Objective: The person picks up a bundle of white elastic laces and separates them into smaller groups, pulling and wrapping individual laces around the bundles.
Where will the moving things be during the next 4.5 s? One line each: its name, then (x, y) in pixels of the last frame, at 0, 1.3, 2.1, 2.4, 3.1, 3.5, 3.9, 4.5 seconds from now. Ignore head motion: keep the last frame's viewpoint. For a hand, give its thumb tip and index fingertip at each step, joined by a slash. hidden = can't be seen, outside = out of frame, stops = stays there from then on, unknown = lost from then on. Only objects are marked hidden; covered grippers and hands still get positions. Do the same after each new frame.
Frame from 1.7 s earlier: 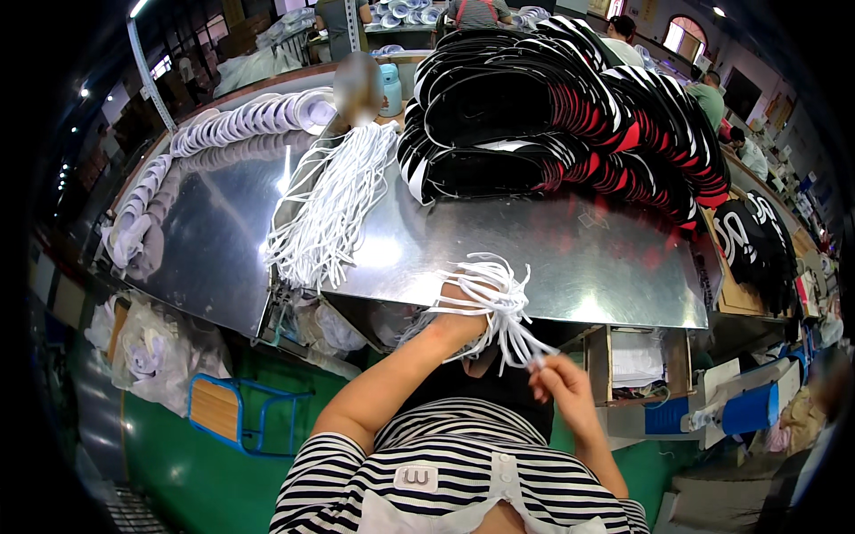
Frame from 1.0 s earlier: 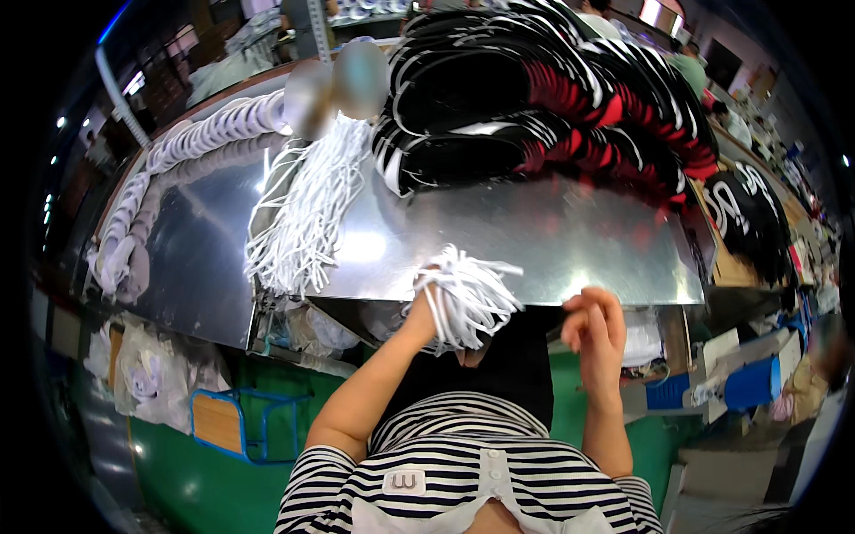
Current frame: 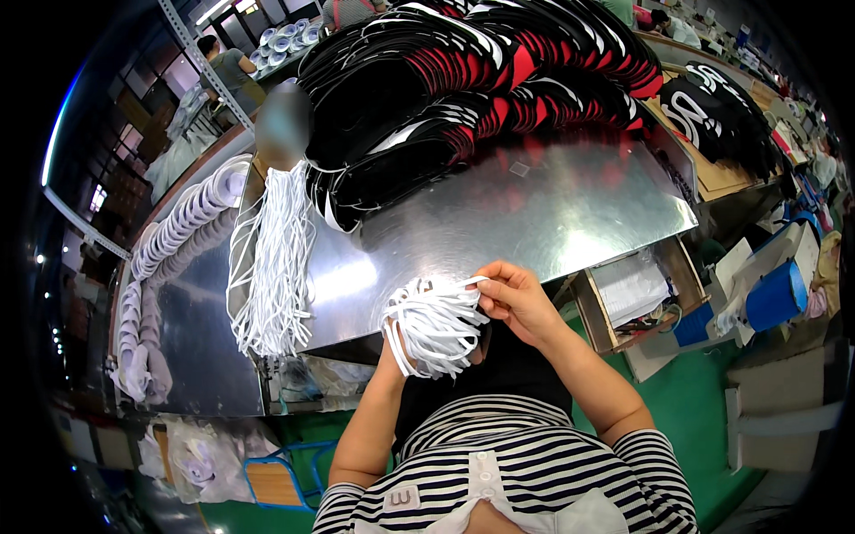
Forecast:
bundle of white laces: (434, 324) (435, 322) (442, 320) (443, 321) (451, 331) (444, 323) stops
left hand: (437, 316)/(439, 301) (409, 289)/(430, 287) (432, 291)/(450, 285) (443, 296)/(458, 288) (455, 310)/(467, 303) (428, 296)/(450, 289) (435, 305)/(449, 288) (427, 304)/(439, 290)
right hand: (481, 284)/(473, 283) (502, 263)/(494, 276) (474, 289)/(470, 282) (487, 310)/(481, 310) (494, 271)/(488, 275) (483, 284)/(478, 263) (503, 249)/(495, 243) (498, 257)/(489, 261)

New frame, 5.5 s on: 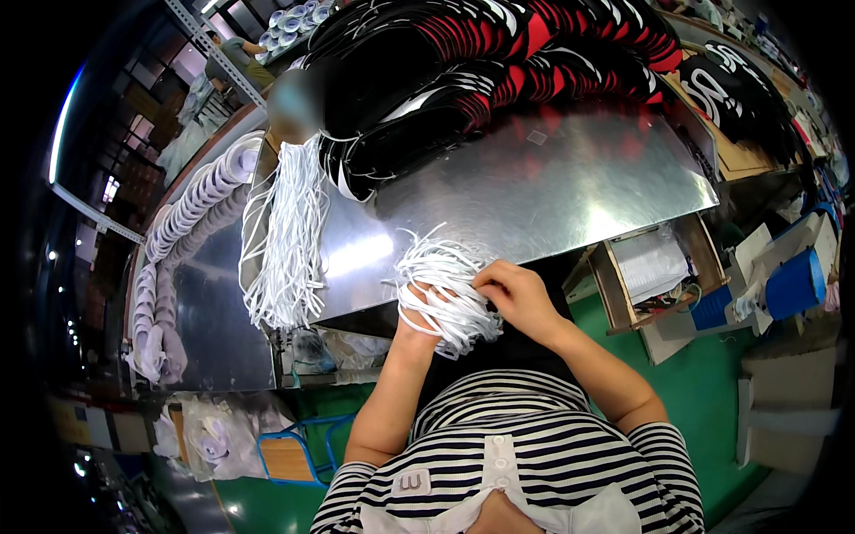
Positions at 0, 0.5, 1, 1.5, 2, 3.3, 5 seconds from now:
bundle of white laces: (448, 294) (441, 282) (423, 220) (438, 263) (558, 215) (579, 143) (579, 143)
bundle of white laces: (290, 236) (290, 236) (290, 236) (290, 236) (290, 236) (309, 216) (406, 432)
left hand: (421, 263)/(438, 259) (444, 264)/(451, 256) (418, 209)/(424, 170) (365, 203)/(384, 192) (447, 193)/(452, 192) (288, 162)/(284, 162) (381, 385)/(300, 273)
right hand: (484, 287)/(482, 278) (505, 283)/(501, 261) (481, 349)/(437, 303) (528, 360)/(502, 344) (652, 236)/(643, 215) (672, 213)/(666, 178) (398, 343)/(379, 300)

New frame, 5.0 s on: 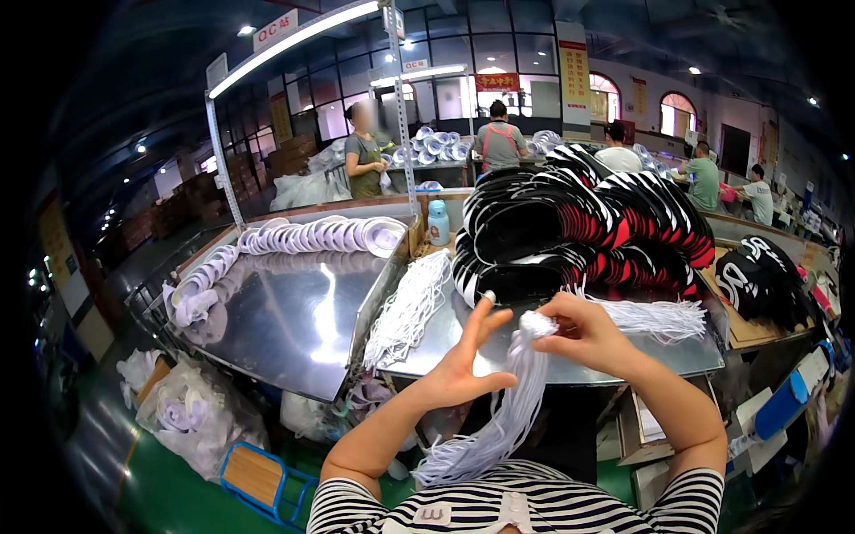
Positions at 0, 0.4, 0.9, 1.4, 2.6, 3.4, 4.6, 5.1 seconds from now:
bundle of white laces: (505, 414) (502, 432) (522, 449) (534, 448) (532, 443) (551, 418) (526, 284) (468, 290)
left hand: (510, 372)/(492, 298) (539, 416)/(552, 393) (571, 443)/(568, 446) (575, 469)/(569, 472) (571, 457)/(570, 457) (580, 416)/(586, 419) (512, 186)/(510, 194) (424, 172)/(425, 181)
right hand: (535, 346)/(533, 323) (539, 371)/(532, 347) (562, 409)/(553, 404) (575, 438)/(570, 431) (669, 411)/(669, 414) (587, 385)/(557, 368) (525, 449)/(520, 425) (531, 482)/(520, 459)

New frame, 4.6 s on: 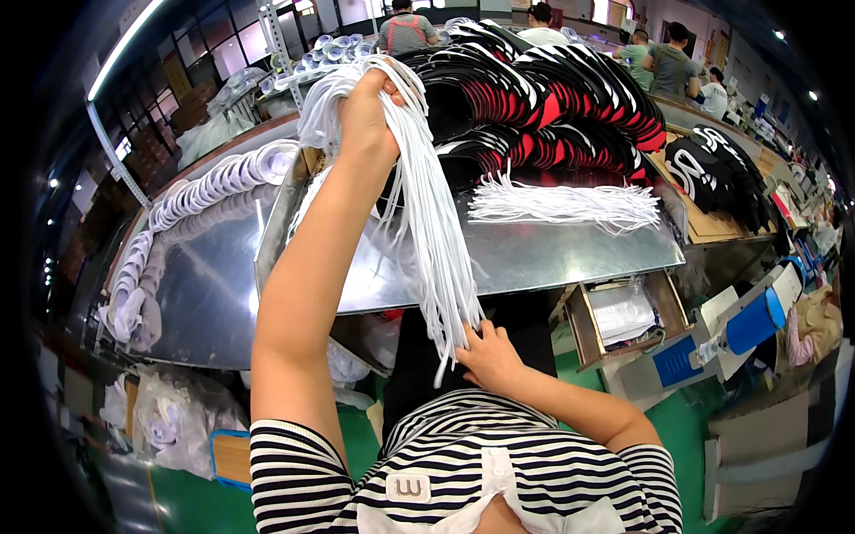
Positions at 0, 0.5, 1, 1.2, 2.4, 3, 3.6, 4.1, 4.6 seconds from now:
bundle of white laces: (421, 187) (340, 213) (342, 126) (414, 107) (275, 167) (283, 208) (329, 195) (333, 192) (315, 204)
left hand: (384, 65)/(382, 75) (285, 80)/(287, 90) (344, 28)/(352, 33) (424, 12)/(431, 27) (287, 109)/(302, 116) (216, 129)/(222, 135) (257, 105)/(260, 114) (272, 114)/(275, 125) (284, 120)/(287, 129)
right hand: (470, 374)/(458, 349) (477, 433)/(458, 410) (498, 285)/(515, 231) (407, 291)/(403, 250) (415, 294)/(396, 273) (459, 378)/(447, 363) (449, 362)/(438, 365) (461, 337)/(435, 317) (453, 363)/(436, 356)

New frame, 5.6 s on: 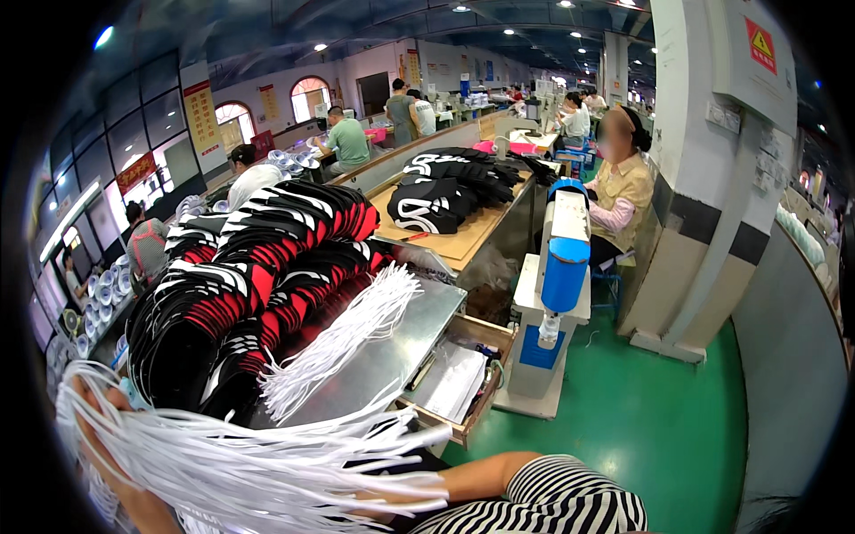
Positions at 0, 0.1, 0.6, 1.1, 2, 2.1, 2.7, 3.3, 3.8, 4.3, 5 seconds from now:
bundle of white laces: (234, 465) (243, 470) (195, 482) (181, 441) (174, 456) (177, 456) (147, 468) (175, 484) (164, 415) (182, 430) (170, 447)
left hand: (103, 414)/(85, 379) (118, 415)/(107, 385) (91, 404)/(99, 396) (100, 362)/(111, 365) (62, 349)/(70, 368) (63, 347)/(70, 367) unknown
right hand: (341, 502)/(324, 487) (328, 439)/(317, 422) outside (306, 505)/(285, 486) (345, 506)/(342, 506) (345, 507)/(341, 506) (331, 472)/(319, 465) (370, 533)/(363, 531) (272, 500)/(249, 475) (275, 411)/(259, 423) (344, 504)/(339, 501)

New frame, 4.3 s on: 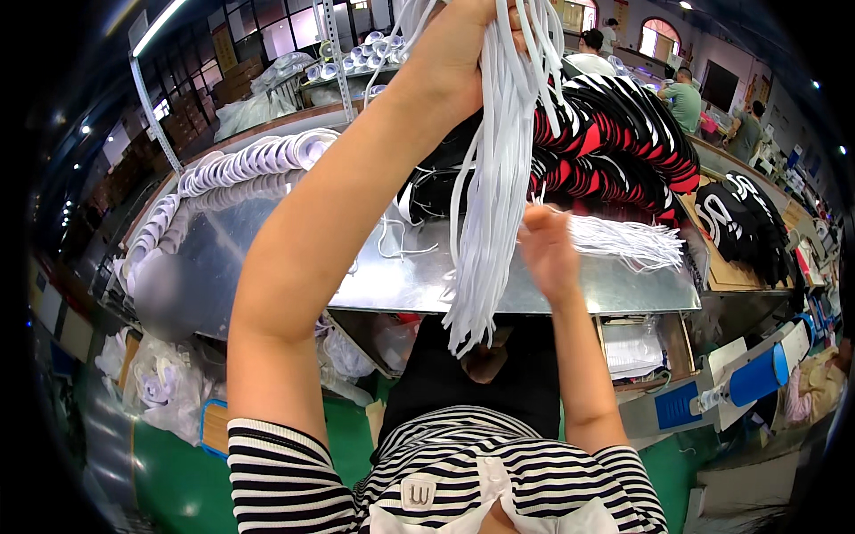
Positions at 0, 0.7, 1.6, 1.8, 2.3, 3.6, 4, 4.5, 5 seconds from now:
bundle of white laces: (501, 154) (429, 161) (385, 152) (384, 153) (393, 149) (440, 158) (420, 181) (378, 161) (361, 153)
left hand: outside/(534, 2) (380, 12)/(403, 18) (342, 41)/(348, 48) (346, 42)/(352, 49) (351, 38)/(357, 44) outside outside (307, 29)/(318, 31) (339, 24)/(350, 28)
right hand: (542, 224)/(517, 220) (487, 336)/(487, 330) (637, 276)/(633, 274) (614, 284)/(614, 270) (569, 277)/(552, 278) (527, 244)/(524, 235) (422, 368)/(414, 356) (582, 311)/(574, 316) (492, 310)/(490, 274)

